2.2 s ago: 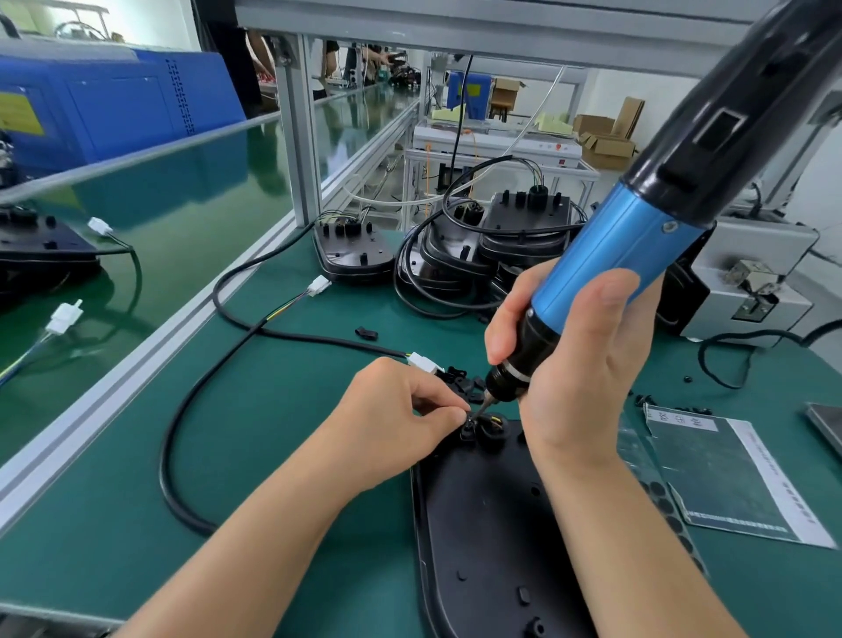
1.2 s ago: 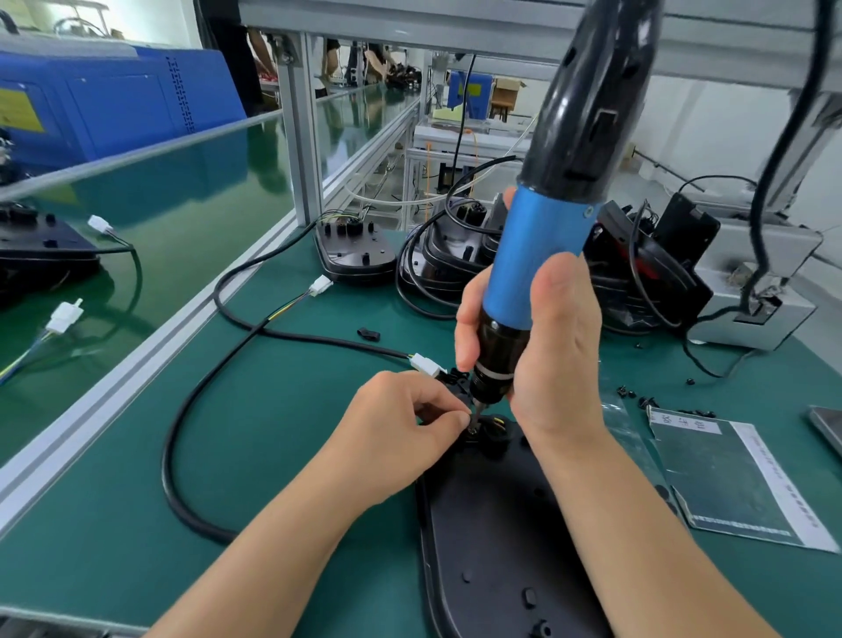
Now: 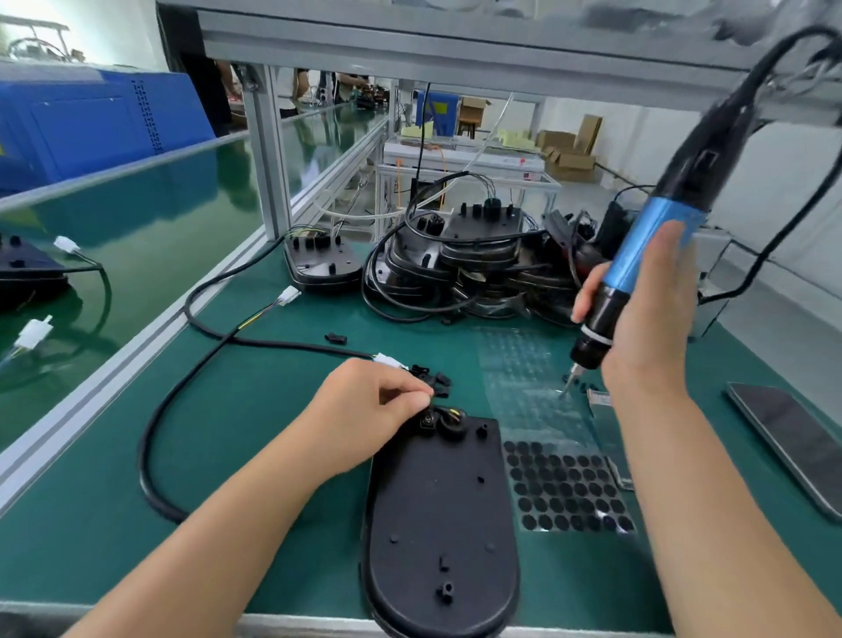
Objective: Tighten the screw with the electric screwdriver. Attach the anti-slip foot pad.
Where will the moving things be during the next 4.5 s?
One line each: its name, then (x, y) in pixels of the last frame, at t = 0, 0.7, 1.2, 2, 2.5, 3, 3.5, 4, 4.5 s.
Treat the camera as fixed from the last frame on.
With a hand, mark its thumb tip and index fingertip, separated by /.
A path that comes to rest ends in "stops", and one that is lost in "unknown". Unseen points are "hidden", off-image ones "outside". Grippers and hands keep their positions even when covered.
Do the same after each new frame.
blue and black electric screwdriver: (654, 243) (723, 315) (725, 346) stops
clear sheet of black round foot pads: (553, 447) (564, 450) (553, 456) (539, 447) (538, 448) (542, 399) stops
left hand: (425, 394)/(439, 392) (557, 494)/(526, 413) (541, 454)/(515, 428) (533, 425)/(503, 424) (537, 437)/(501, 428) (450, 374)/(451, 386) (448, 371)/(434, 378) stops
right hand: (674, 210)/(628, 230) (716, 312)/(742, 309) (529, 437)/(527, 418) (539, 420)/(539, 416) (545, 415)/(547, 415) (474, 433)/(480, 442) (463, 442)/(464, 458) (462, 447)/(462, 460) (461, 457)/(463, 453)

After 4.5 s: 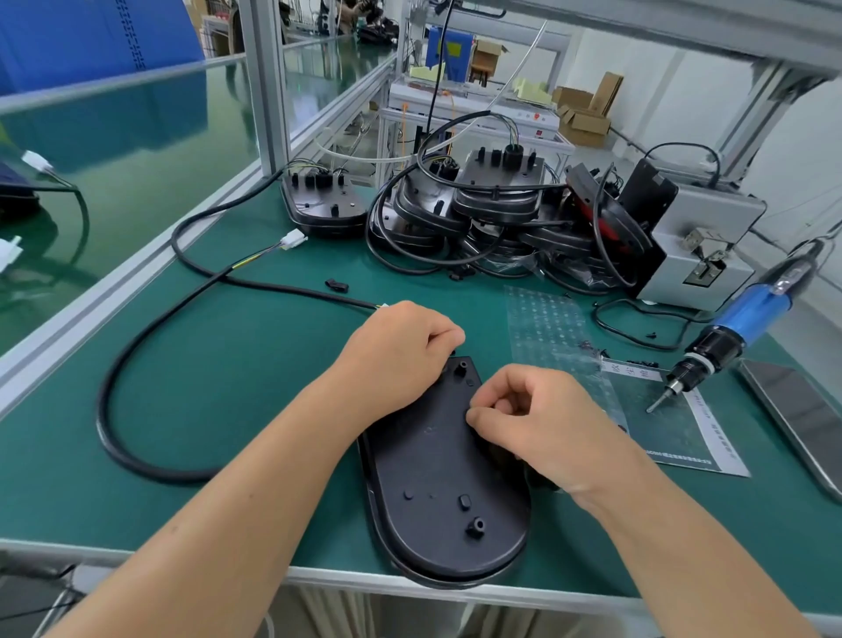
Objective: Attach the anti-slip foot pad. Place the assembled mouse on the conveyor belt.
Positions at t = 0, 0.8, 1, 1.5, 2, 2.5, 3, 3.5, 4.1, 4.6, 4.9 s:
black oval mouse housing with cable: (445, 470) (441, 465) (441, 465) (441, 465) (431, 478) (431, 455) (417, 388) (302, 276) outside outside outside
left hand: (458, 325)/(446, 337) (198, 311)/(180, 308) (157, 326)/(163, 334) (364, 156)/(406, 157) (441, 190)/(447, 229) (397, 334)/(335, 348) (404, 359)/(383, 326) (293, 280)/(288, 260) outside outside outside
right hand: (467, 415)/(471, 411) (468, 364)/(477, 369) (461, 354)/(466, 358) (271, 365)/(296, 341) (408, 366)/(435, 409) (498, 420)/(499, 425) (486, 364)/(481, 329) (436, 283)/(418, 312) (416, 311)/(420, 344) (417, 310)/(420, 343) (424, 306)/(422, 337)

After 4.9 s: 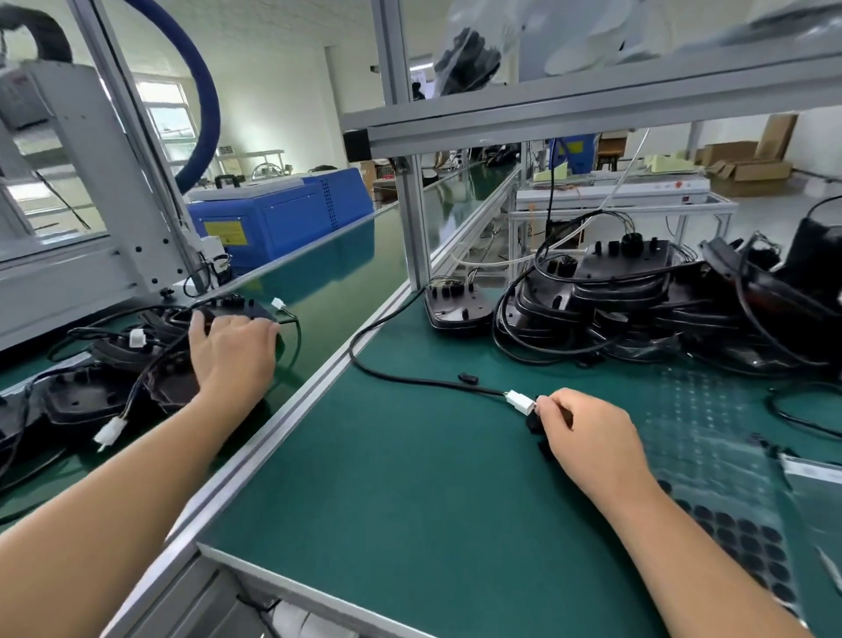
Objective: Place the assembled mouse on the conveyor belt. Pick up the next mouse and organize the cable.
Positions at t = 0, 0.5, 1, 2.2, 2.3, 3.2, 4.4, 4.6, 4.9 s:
black oval mouse housing with cable: (458, 306) (465, 304) (450, 290) (571, 537) (571, 539) (569, 574) (551, 536) (539, 541) (591, 553)
left hand: (264, 322)/(262, 344) (454, 306)/(430, 326) (433, 290)/(435, 300) (511, 377)/(501, 406) (523, 377)/(509, 401) (388, 323)/(417, 310) (378, 194)/(420, 202) (392, 241)/(436, 239) unknown
right hand: (546, 396)/(548, 425) (552, 388)/(560, 421) (556, 387)/(564, 419) (607, 489)/(624, 480) (606, 484)/(630, 486) (542, 332)/(517, 337) (484, 273)/(513, 296) (450, 303)/(477, 321) unknown

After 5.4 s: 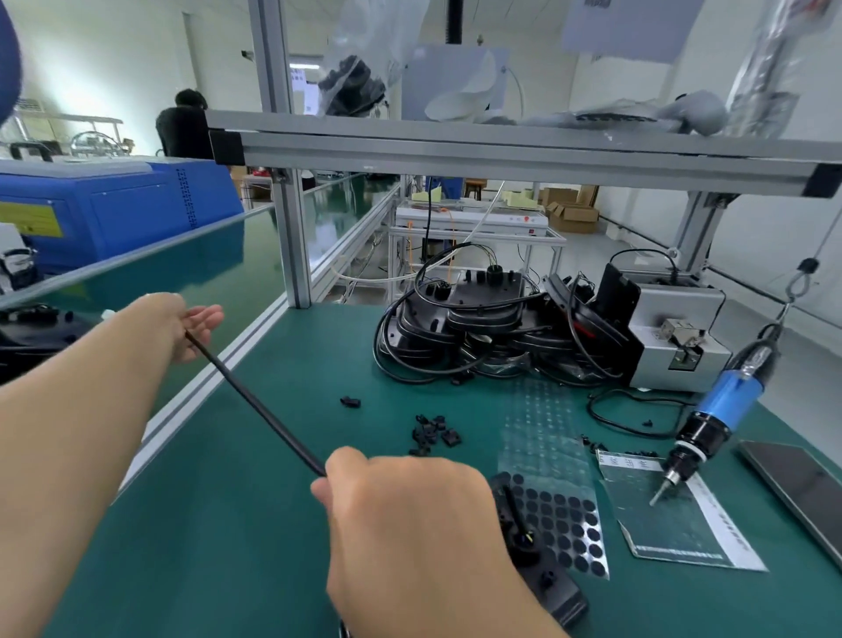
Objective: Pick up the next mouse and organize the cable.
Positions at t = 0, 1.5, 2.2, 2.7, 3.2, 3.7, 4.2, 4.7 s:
black oval mouse housing with cable: (533, 572) (479, 566) (471, 574) stops
small black cable clamp: hidden hidden hidden (448, 453) (445, 459) (442, 464) (440, 470) (439, 472)
left hand: (163, 305)/(194, 312) (421, 449)/(442, 441) (458, 454)/(453, 452) (460, 441)/(443, 445) (471, 452)/(443, 473) (432, 470)/(439, 466) (427, 467)/(433, 478) (429, 467)/(438, 465)
right hand: (331, 494)/(362, 509) (476, 458)/(453, 453) (457, 460)/(456, 468) (455, 458)/(455, 469) (453, 459)/(452, 469) (449, 463)/(445, 460) (445, 466)/(439, 468) (448, 466)/(436, 457)

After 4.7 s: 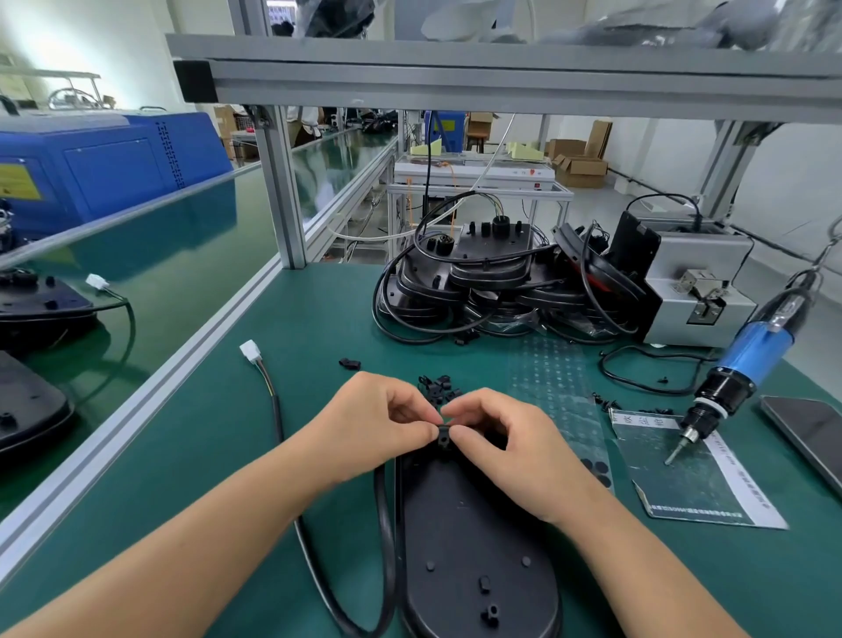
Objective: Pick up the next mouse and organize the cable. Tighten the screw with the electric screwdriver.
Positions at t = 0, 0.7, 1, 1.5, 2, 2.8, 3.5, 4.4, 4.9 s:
blue and black electric screwdriver: (753, 354) (753, 354) (753, 354) (757, 347) (772, 338) (791, 335) outside (795, 217) (756, 153)
small black screw: hidden hidden hidden hidden hidden hidden (524, 328) (494, 334) (520, 356)
left hand: (432, 430)/(442, 428) (510, 348)/(508, 351) (590, 378)/(605, 377) (599, 389)/(604, 388) (596, 379)/(597, 390) (615, 364)/(618, 373) (523, 324)/(533, 327) (503, 334)/(519, 330) (486, 320)/(500, 332)
right hand: (453, 429)/(440, 420) (725, 331)/(707, 325) (794, 368)/(785, 365) (708, 346)/(693, 361) (714, 334)/(709, 346) (730, 328)/(720, 338) (726, 228)/(719, 235) (687, 216)/(673, 226) (807, 152)/(669, 159)

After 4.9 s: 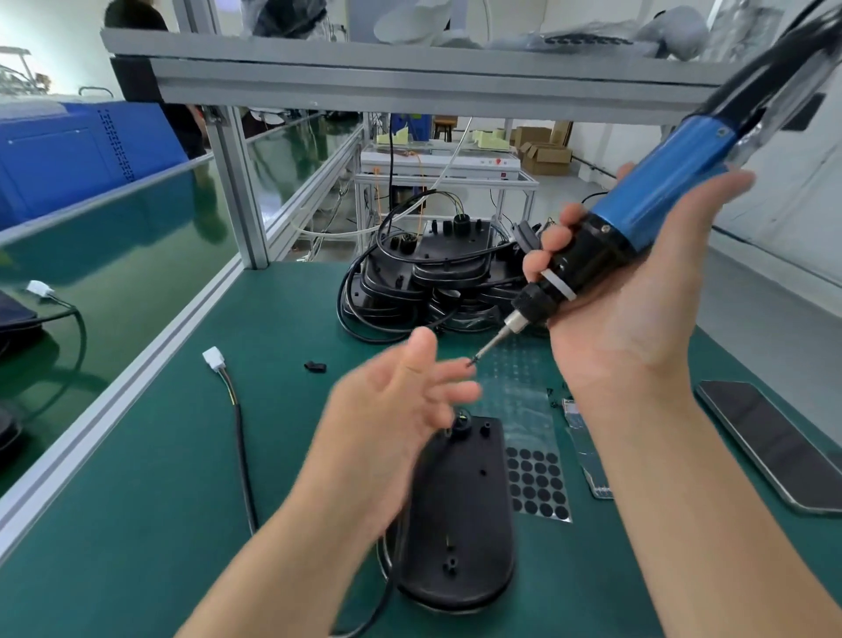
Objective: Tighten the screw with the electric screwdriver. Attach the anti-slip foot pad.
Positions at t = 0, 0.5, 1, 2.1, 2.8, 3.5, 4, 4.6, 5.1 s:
blue and black electric screwdriver: (654, 191) (588, 251) (528, 267) (500, 291) (479, 301) (484, 298) (619, 290) (638, 327) (692, 349)
black oval mouse housing with cable: (454, 516) (452, 508) (487, 515) (488, 519) (487, 522) (441, 536) (374, 524) (383, 536) (383, 536)
clear sheet of black round foot pads: (529, 445) (529, 445) (529, 445) (529, 445) (529, 445) (529, 445) (529, 445) (515, 440) (502, 434)
small black cable clamp: hidden (445, 431) (442, 440) (443, 438) (443, 440) (405, 434) (378, 430) hidden hidden
small black screw: (471, 362) (471, 414) (443, 421) hidden hidden hidden hidden hidden hidden
left hand: (434, 333)/(452, 340) (456, 423)/(432, 424) (444, 424)/(429, 434) (442, 419)/(427, 432) (436, 419)/(424, 432) (437, 430)/(430, 447) (380, 415)/(376, 426) (499, 476)/(488, 413) (487, 442)/(488, 402)
right hand: (709, 178)/(598, 177) (645, 239)/(541, 245) (591, 254)/(485, 268) (560, 285)/(450, 296) (513, 279)/(428, 325) (540, 272)/(430, 333) (650, 258)/(595, 297) (624, 343)/(636, 331) (490, 432)/(486, 417)

